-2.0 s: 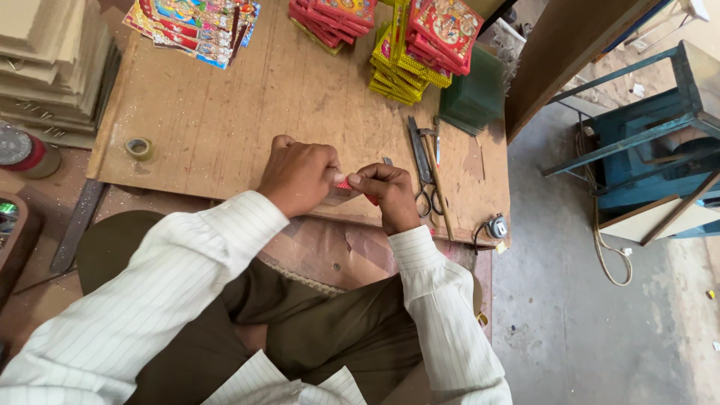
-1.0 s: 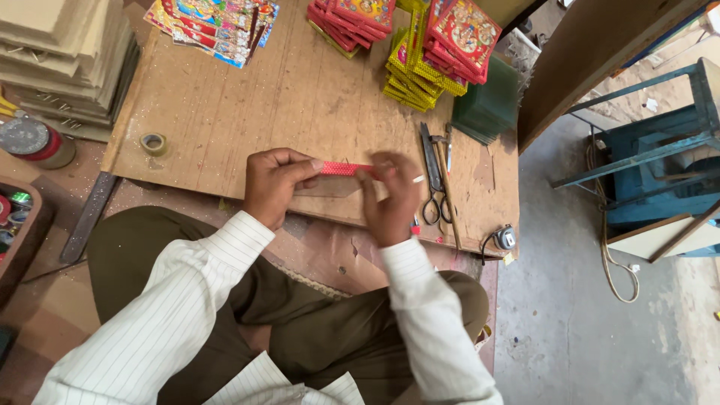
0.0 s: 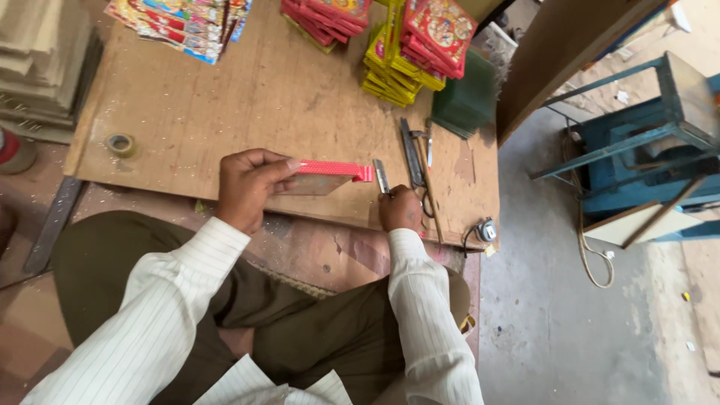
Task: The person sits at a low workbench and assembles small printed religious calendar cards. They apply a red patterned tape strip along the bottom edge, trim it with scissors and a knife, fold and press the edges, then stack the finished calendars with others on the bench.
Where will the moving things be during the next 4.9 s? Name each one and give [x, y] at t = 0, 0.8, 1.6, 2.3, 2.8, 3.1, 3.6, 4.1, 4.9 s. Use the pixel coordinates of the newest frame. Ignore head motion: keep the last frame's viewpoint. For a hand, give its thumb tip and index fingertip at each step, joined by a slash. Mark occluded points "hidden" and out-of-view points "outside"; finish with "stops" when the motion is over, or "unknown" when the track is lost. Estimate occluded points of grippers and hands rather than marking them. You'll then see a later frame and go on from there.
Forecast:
red-bordered deity picture card: [315, 178] [316, 171] [316, 167] [316, 159] [314, 156] [310, 158] [311, 150] [300, 138] [296, 139]
utility knife with red end: [384, 186] [333, 198] [330, 184] [309, 179] [299, 179] [295, 171] [367, 165] [321, 139] [321, 139]
left hand: [290, 163]/[292, 164] [292, 160]/[294, 163] [294, 157]/[294, 160] [298, 152]/[298, 156] [297, 152]/[297, 154] [295, 153]/[295, 155] [288, 139]/[289, 141] [282, 120]/[283, 127] [279, 133]/[271, 109]
right hand: [381, 194]/[391, 194] [344, 219]/[350, 190] [342, 209]/[344, 179] [322, 213]/[335, 179] [311, 213]/[330, 176] [307, 202]/[327, 167] [372, 163]/[382, 158] [321, 144]/[320, 130] [317, 136]/[318, 127]

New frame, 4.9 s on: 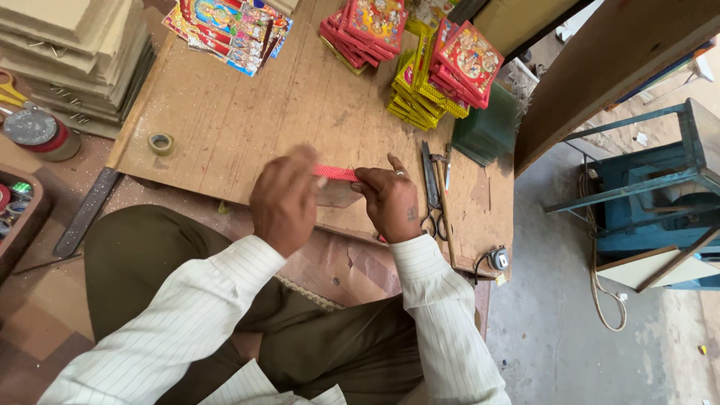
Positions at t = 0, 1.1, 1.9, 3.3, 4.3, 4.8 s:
left hand: [321, 181]/[316, 158] [314, 179]/[308, 168] [324, 176]/[334, 168] [324, 176]/[346, 161] [330, 177]/[324, 156] [330, 178]/[323, 161]
right hand: [355, 182]/[356, 174] [355, 184]/[356, 174] [301, 229]/[324, 231] [298, 256]/[299, 228] [342, 177]/[343, 175] [342, 180]/[346, 169]

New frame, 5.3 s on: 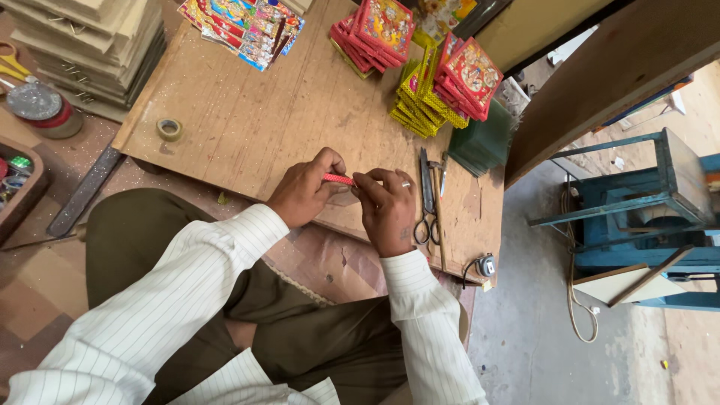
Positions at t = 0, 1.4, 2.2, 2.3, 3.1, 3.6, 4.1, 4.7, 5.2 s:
red-bordered deity picture card: [340, 189] [344, 182] [310, 203] [309, 203] [309, 209] [315, 215] [319, 221] stops
left hand: [344, 186]/[337, 169] [335, 176]/[336, 162] [285, 233]/[271, 222] [307, 267]/[308, 255] [255, 239]/[244, 236] [269, 239]/[258, 223] [269, 242]/[266, 232] stops
right hand: [355, 186]/[357, 177] [363, 186]/[365, 181] [341, 230]/[337, 230] [341, 234]/[335, 231] [339, 243]/[333, 244] [354, 261]/[352, 250] [343, 270]/[349, 266] stops

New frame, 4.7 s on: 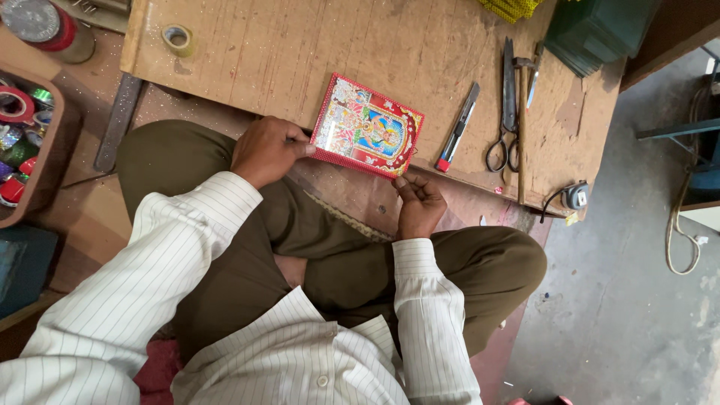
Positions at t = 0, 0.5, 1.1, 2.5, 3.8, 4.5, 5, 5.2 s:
red-bordered deity picture card: [367, 126] [367, 127] [364, 125] [371, 127] [374, 112] stops
utility knife with red end: [458, 127] [458, 127] [458, 127] [458, 127] [371, 158] [285, 173] [306, 162] [421, 133]
left hand: [313, 151]/[304, 143] [313, 149]/[305, 143] [310, 145]/[301, 142] [312, 148]/[311, 150] [323, 136]/[320, 136] [325, 139]/[322, 148] [319, 128]/[317, 129] [298, 101]/[298, 69]
right hand: [400, 180]/[405, 175] [399, 180]/[405, 175] [398, 178]/[406, 172] [323, 147]/[343, 148] [388, 148]/[407, 117] [320, 187]/[331, 145] [340, 166]/[359, 136] [435, 134]/[457, 116]

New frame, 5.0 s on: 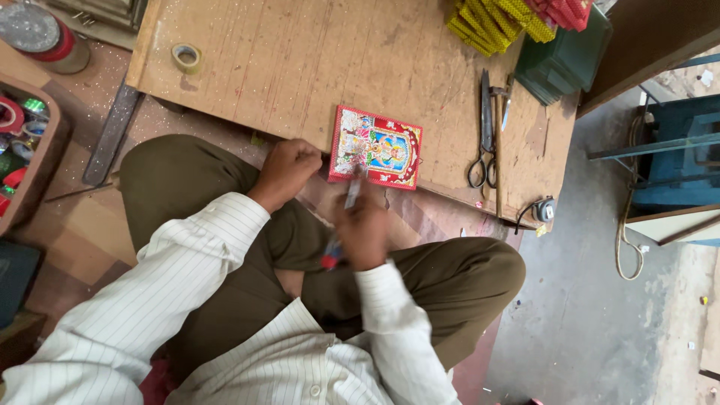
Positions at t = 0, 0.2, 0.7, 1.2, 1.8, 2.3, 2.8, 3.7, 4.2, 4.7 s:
red-bordered deity picture card: [376, 147] [376, 147] [371, 145] [392, 139] [379, 139] [358, 121] [377, 229] [374, 178] [365, 178] [363, 189]
utility knife with red end: [345, 214] [433, 177] [459, 208] stops
small red tape roll: hidden hidden [266, 97] [262, 124] stops
left hand: [317, 159]/[315, 159] [301, 134]/[302, 105] [283, 99]/[256, 55] [339, 141]/[338, 84] [336, 121]/[334, 110] [359, 84]/[349, 88] [355, 164]/[357, 159] [342, 140]/[341, 144] [345, 141]/[340, 151] [349, 149]/[346, 156]
right hand: [340, 197]/[359, 168] [427, 166]/[447, 149] [356, 175]/[346, 180] [376, 189]/[382, 173] [411, 156]/[416, 145] [373, 97]/[373, 95] unknown

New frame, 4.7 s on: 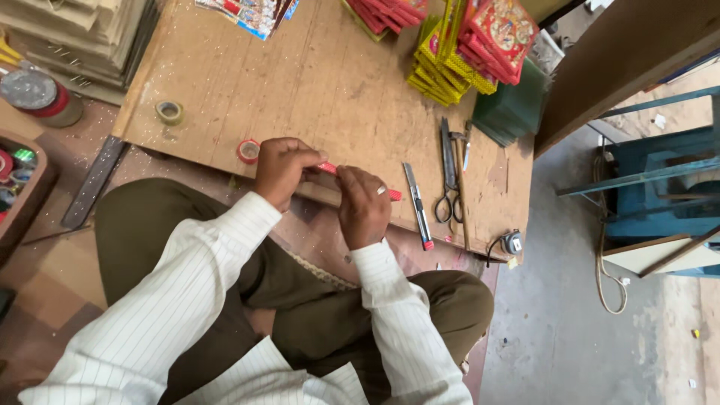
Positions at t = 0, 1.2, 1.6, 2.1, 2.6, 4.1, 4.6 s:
red-bordered deity picture card: [330, 180] [342, 173] [339, 173] [333, 193] [320, 224] outside outside
left hand: [320, 153]/[318, 160] [322, 163]/[316, 140] [322, 148]/[313, 139] [310, 144]/[308, 145] [335, 172]/[331, 169] outside [248, 127]/[247, 118]
right hand: [341, 179]/[340, 168] [382, 186]/[393, 173] [399, 173]/[390, 165] [406, 183]/[397, 178] [347, 199]/[348, 192] [374, 174]/[371, 174] [370, 175]/[370, 173]

